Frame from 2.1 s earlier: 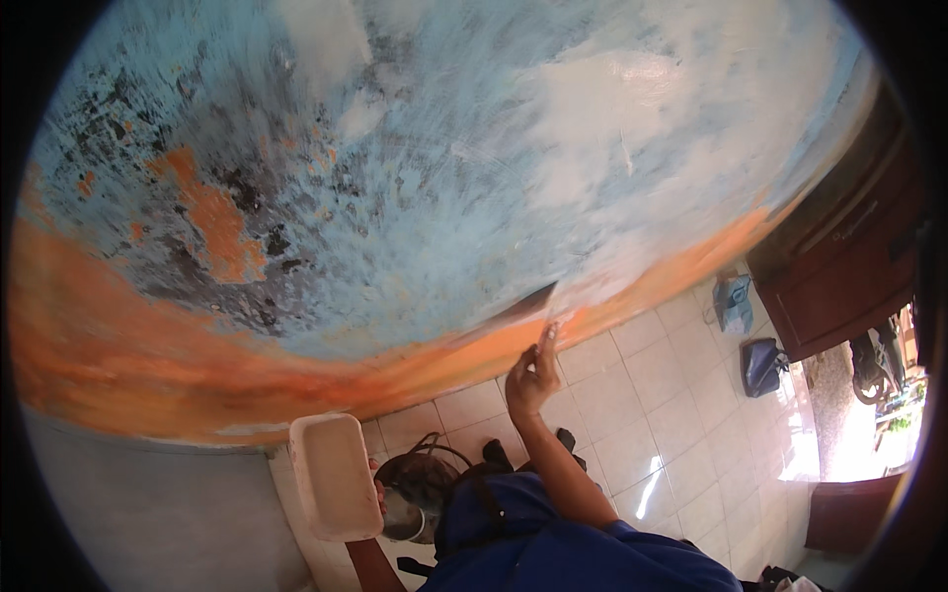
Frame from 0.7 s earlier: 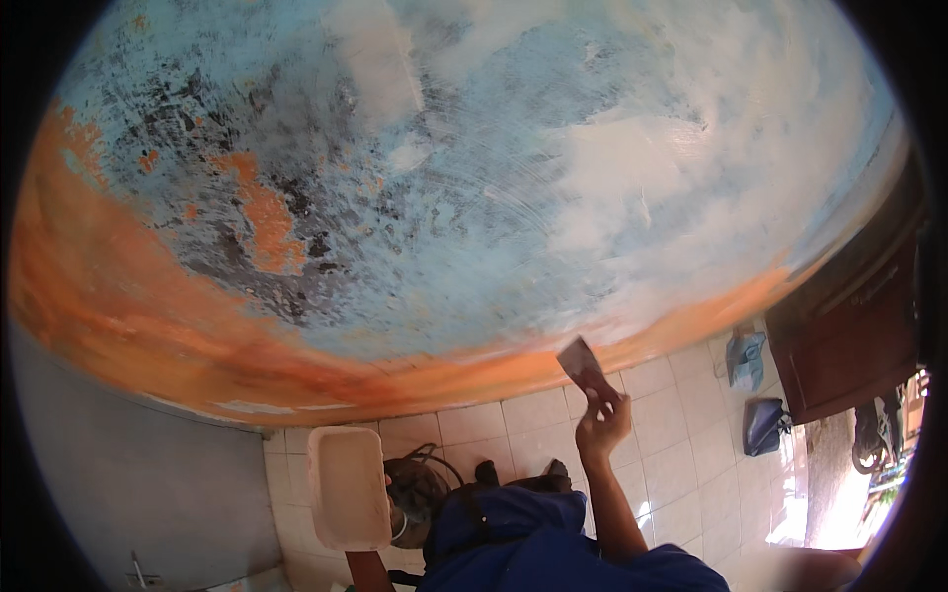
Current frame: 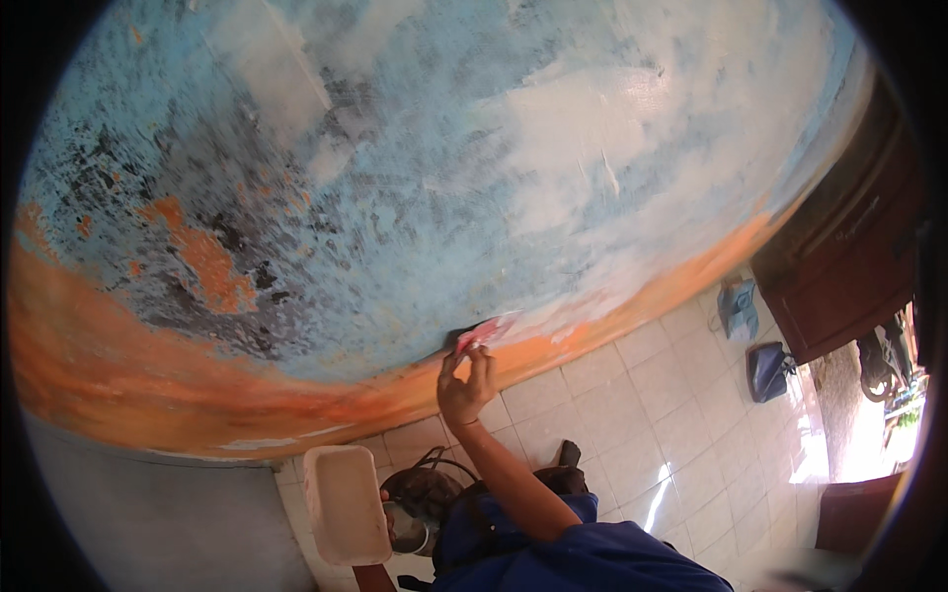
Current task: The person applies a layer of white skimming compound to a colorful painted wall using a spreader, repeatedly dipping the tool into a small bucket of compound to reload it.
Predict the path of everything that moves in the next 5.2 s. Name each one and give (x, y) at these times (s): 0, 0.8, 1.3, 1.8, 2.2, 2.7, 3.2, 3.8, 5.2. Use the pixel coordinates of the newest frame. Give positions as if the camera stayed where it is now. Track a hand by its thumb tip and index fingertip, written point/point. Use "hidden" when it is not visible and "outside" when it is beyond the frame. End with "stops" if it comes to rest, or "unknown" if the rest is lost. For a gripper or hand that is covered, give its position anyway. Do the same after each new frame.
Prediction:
pink rectangular plastic tub: (348, 506) (352, 510) hidden hidden hidden hidden (368, 507) (513, 468) (575, 444)
red plastic spreader: (478, 334) (501, 337) (492, 388) (393, 408) (549, 353) (421, 358) (493, 418) (529, 494) (606, 438)
right hand: (457, 354)/(467, 347) (478, 345)/(484, 348) (487, 407)/(492, 404) (415, 428)/(417, 422) (547, 375)/(553, 379) (400, 375)/(407, 377) (503, 437)/(509, 434) (576, 465)/(554, 465) (625, 423)/(607, 425)

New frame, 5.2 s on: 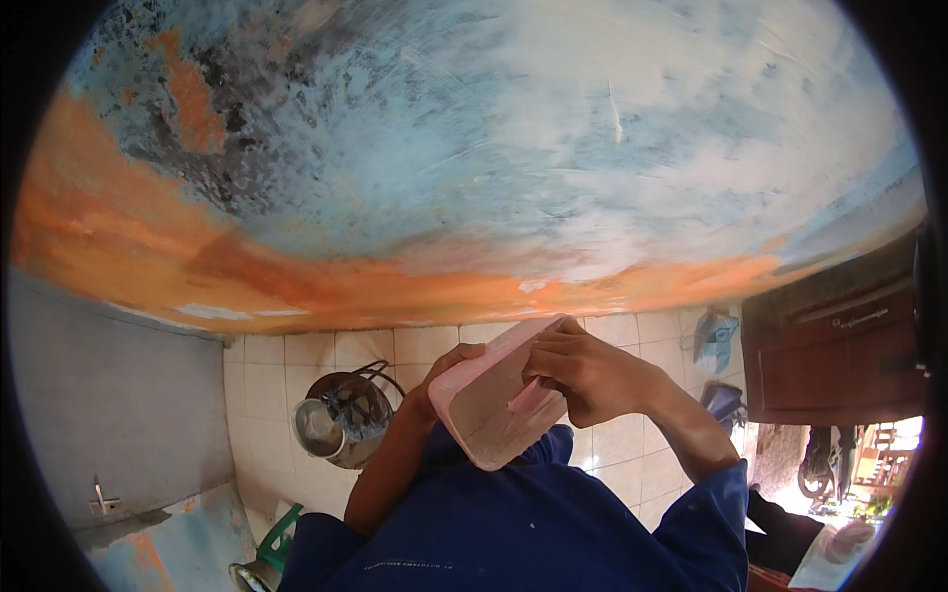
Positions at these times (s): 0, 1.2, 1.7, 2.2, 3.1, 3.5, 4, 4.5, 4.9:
pink rectangular plastic tub: (501, 394) (517, 366) (524, 366) (544, 364) (556, 344) (498, 356) (426, 384) (392, 381) (376, 384)
red plastic spreader: (530, 397) (612, 349) (611, 349) (625, 332) (669, 310) (683, 240) (675, 280) (583, 239) (588, 232)
left hand: (472, 346)/(508, 354) (502, 333)/(539, 336) (499, 336)/(535, 338) (516, 336)/(554, 338) (533, 333)/(569, 342) (488, 356)/(527, 370) (405, 390)/(456, 369) (374, 384)/(427, 363) (351, 390)/(404, 362)
right hand: (555, 390)/(535, 383) (623, 368)/(631, 349) (628, 363)/(633, 347) (641, 355)/(643, 332) (676, 338)/(677, 326) (651, 265)/(681, 252) (642, 292)/(675, 275) (551, 278)/(585, 255) (542, 263)/(572, 244)

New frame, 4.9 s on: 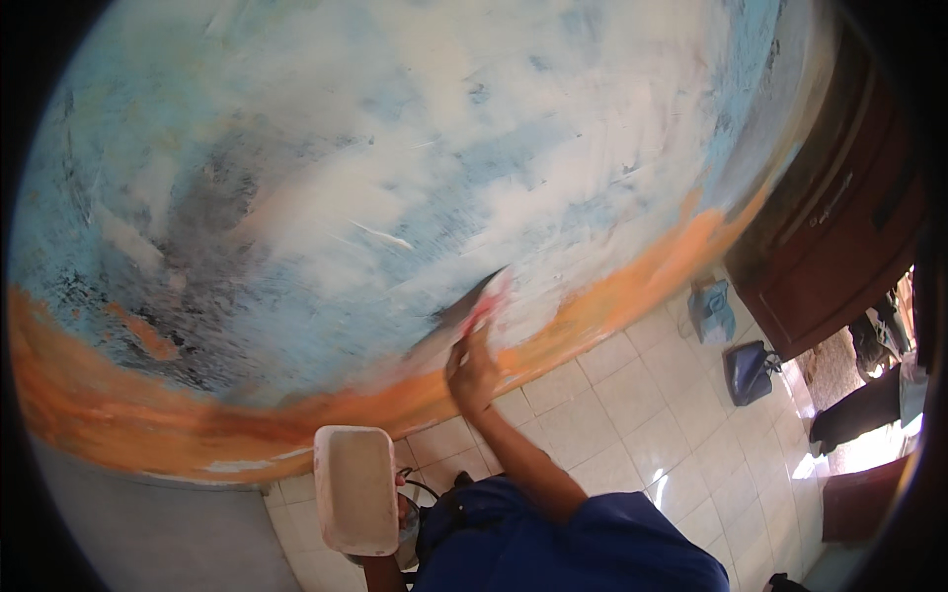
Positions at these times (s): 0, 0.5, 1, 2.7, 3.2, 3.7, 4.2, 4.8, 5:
pink rectangular plastic tub: (357, 490) (347, 494) (338, 497) (325, 494) (325, 500) (343, 492) (358, 485) (381, 479) (375, 487)
red plastic spreader: (487, 303) (569, 277) (571, 327) (461, 309) (586, 304) (510, 322) (549, 265) (569, 244) (605, 289)
left hand: (338, 499)/(374, 468) (329, 506)/(365, 473) (322, 510)/(365, 479) (315, 513)/(337, 470) (315, 514)/(340, 474) (330, 506)/(362, 468) (345, 493)/(379, 458) (365, 497)/(395, 451) (360, 501)/(390, 458)
right hand: (460, 348)/(476, 321) (531, 314)/(551, 294) (559, 344)/(574, 325) (444, 341)/(472, 312) (564, 336)/(585, 319) (515, 356)/(529, 326) (527, 305)/(541, 277) (549, 289)/(562, 263) (597, 303)/(611, 279)

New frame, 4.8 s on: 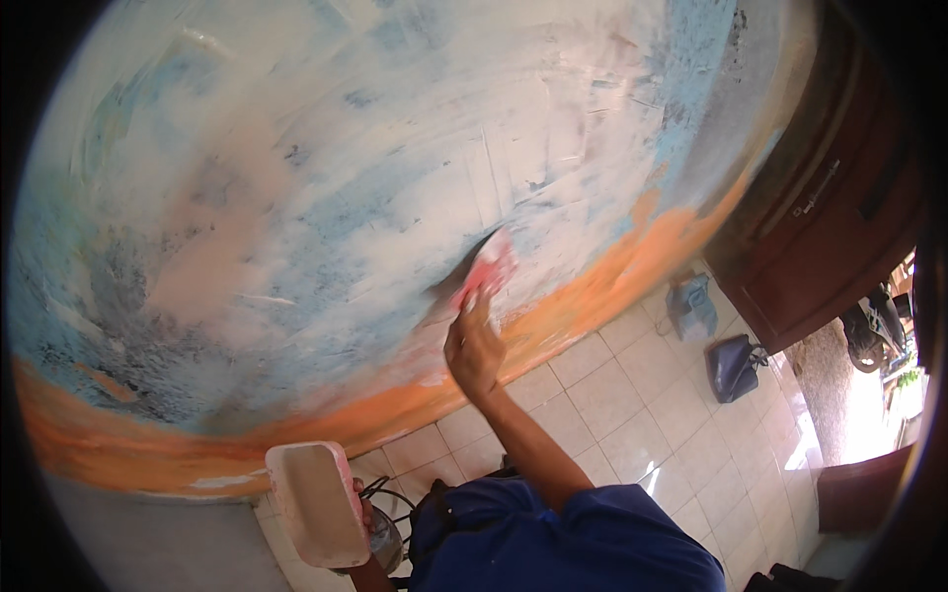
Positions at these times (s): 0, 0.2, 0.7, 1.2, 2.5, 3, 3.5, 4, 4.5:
pink rectangular plastic tub: (318, 505) (317, 510) (318, 509) (306, 514) (300, 514) (303, 516) (301, 523) (309, 527) (301, 525)
red plastic spreader: (489, 268) (526, 318) (422, 320) (447, 259) (444, 249) (533, 197) (568, 204) (535, 291) (401, 344)
left hand: (305, 520)/(330, 479) (304, 523)/(330, 484) (304, 522)/(333, 485) (292, 527)/(316, 487) (283, 522)/(302, 487) (284, 514)/(310, 480) (281, 522)/(306, 489) (299, 530)/(316, 502) (290, 527)/(315, 498)
right hand: (470, 317)/(478, 291) (518, 333)/(531, 308) (444, 364)/(450, 338) (428, 323)/(431, 297) (430, 301)/(454, 267) (495, 251)/(524, 220) (533, 259)/(556, 238) (516, 328)/(526, 317) (415, 386)/(427, 351)

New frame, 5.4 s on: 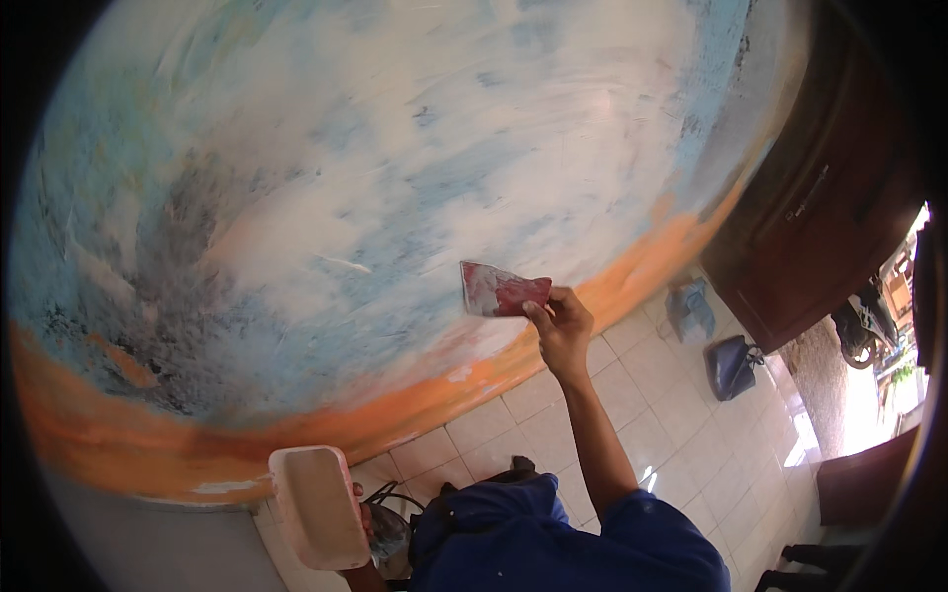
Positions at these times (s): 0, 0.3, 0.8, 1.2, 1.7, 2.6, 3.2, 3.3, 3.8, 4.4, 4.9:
pink rectangular plastic tub: (318, 508) (320, 504) (339, 505) (327, 516) (314, 509) (312, 512) (325, 509) (327, 513) (327, 507) (327, 500) (338, 505)
red plastic spreader: (501, 292) (551, 259) (496, 276) (523, 304) (513, 276) (492, 361) (449, 364) (569, 283) (420, 359) (422, 384) (553, 296)
left hand: (302, 518)/(336, 484) (305, 515)/(340, 480) (321, 520)/(353, 479) (316, 529)/(344, 488) (304, 515)/(338, 486) (299, 522)/(331, 489) (310, 523)/(342, 485) (312, 524)/(345, 488) unknown
right hand: (529, 304)/(537, 294) (575, 267)/(584, 261) (477, 315)/(482, 316) (515, 345)/(527, 350) (488, 315)/(502, 297) (488, 379)/(494, 373) (485, 380)/(484, 359) (560, 326)/(564, 313) (461, 386)/(464, 366) (459, 404)/(461, 382) (535, 328)/(541, 325)

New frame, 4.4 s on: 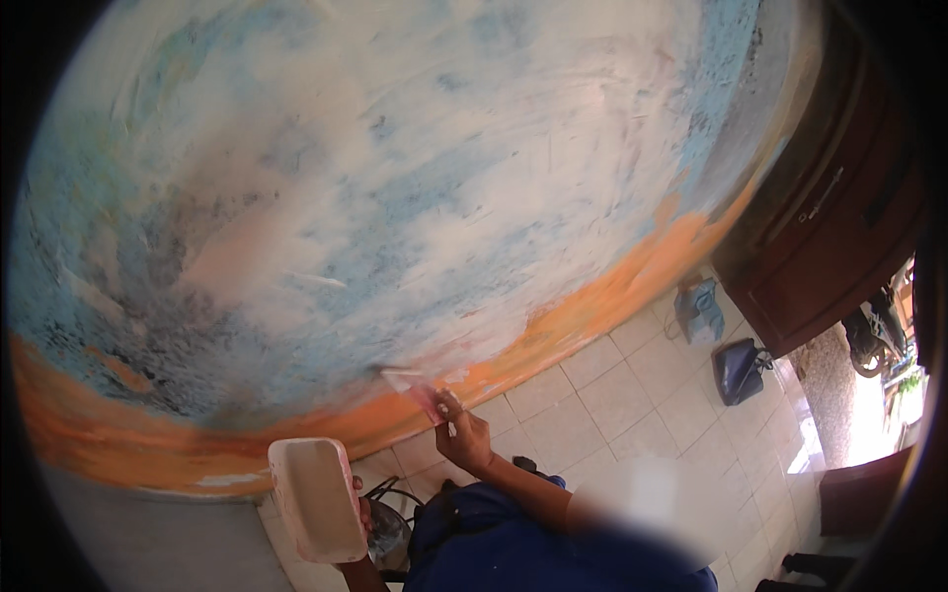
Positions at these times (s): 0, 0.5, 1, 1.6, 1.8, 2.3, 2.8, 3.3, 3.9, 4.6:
pink rectangular plastic tub: (317, 500) (326, 506) (341, 519) (327, 519) (341, 517) (345, 514) (345, 518) (354, 504) (359, 500) (454, 466)
red plastic spreader: (415, 388) (553, 300) (628, 298) (525, 349) (595, 313) (547, 360) (592, 298) (583, 313) (576, 311) (471, 473)
left hand: (307, 515)/(336, 477) (315, 520)/(345, 484) (330, 526)/(363, 494) (318, 533)/(342, 491) (327, 530)/(349, 487) (337, 520)/(371, 490) (336, 514)/(380, 491) (338, 509)/(387, 487) (343, 498)/(387, 473) (398, 449)/(440, 430)
right hand: (452, 409)/(453, 387) (534, 333)/(540, 330) (618, 317)/(624, 313) (532, 379)/(538, 360) (575, 337)/(587, 321) (559, 363)/(559, 356) (608, 302)/(612, 305) (566, 333)/(577, 320) (561, 335)/(569, 317) (517, 439)/(492, 441)

